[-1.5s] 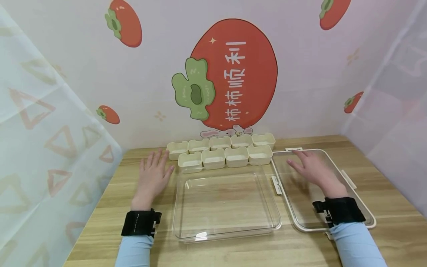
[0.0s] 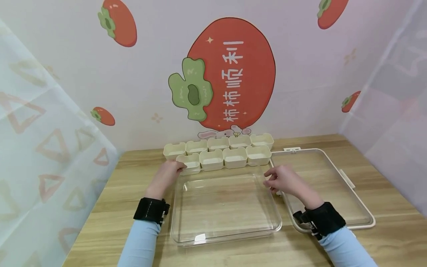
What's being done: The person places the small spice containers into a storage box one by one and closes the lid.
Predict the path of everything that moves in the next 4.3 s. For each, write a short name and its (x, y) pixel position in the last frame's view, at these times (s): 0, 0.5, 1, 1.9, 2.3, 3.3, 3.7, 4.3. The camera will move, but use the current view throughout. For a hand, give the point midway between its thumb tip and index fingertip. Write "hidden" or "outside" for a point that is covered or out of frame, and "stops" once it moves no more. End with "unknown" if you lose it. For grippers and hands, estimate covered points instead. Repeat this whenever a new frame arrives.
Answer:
small cream spice container: (189, 164) (189, 163) (188, 162) (188, 158) (189, 161) (195, 175) (196, 177) (196, 180)
left hand: (181, 170) (181, 170) (180, 166) (180, 165) (178, 169) (182, 185) (182, 187) (182, 190)

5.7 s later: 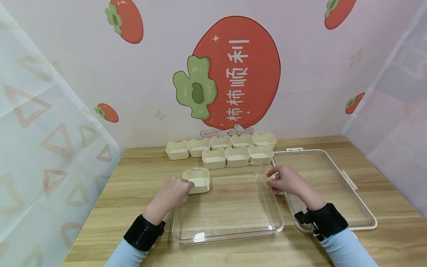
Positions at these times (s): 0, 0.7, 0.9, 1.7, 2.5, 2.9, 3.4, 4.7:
left hand: (181, 191) (179, 191) (179, 191) (186, 189) (197, 161) (201, 155) (204, 157) (204, 159)

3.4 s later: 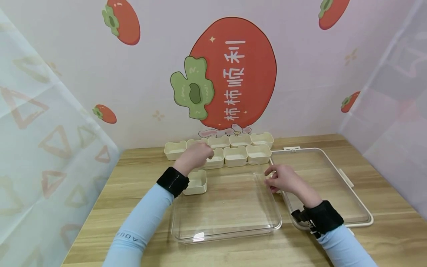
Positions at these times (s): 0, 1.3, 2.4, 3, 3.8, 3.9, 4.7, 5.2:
small cream spice container: (213, 159) (213, 159) (213, 158) (215, 155) (219, 155) (219, 155) (222, 163) (223, 169)
left hand: (203, 157) (203, 159) (201, 157) (201, 157) (202, 159) (202, 160) (203, 169) (204, 174)

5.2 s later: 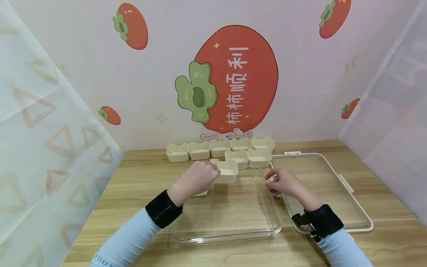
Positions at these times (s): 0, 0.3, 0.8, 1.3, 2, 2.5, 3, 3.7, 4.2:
small cream spice container: (225, 171) (226, 174) (226, 178) (226, 180) (224, 181) stops
left hand: (206, 176) (207, 179) (210, 181) (210, 184) stops

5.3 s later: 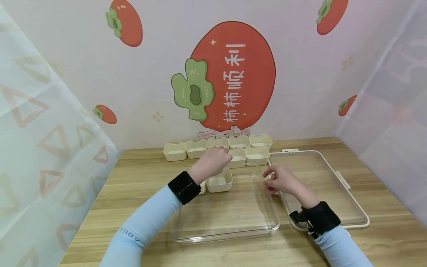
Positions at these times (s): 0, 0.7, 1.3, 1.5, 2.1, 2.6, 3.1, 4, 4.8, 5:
small cream spice container: (236, 158) (236, 158) (236, 158) (236, 158) (236, 157) (235, 157) (236, 156) (237, 154) (243, 152) (244, 152)
left hand: (220, 162) (227, 155) (229, 156) (229, 156) (228, 156) (228, 156) (227, 155) (227, 153) (230, 154) (231, 155)

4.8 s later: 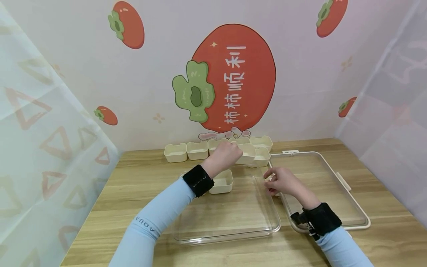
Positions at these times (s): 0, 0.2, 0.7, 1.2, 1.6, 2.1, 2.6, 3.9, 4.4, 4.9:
small cream spice container: (244, 154) (245, 154) (248, 156) (250, 161) (250, 165) (249, 169) (248, 173) (247, 179) stops
left hand: (231, 155) (231, 156) (233, 162) (236, 166) (235, 171) (234, 176) (236, 179) (235, 183) stops

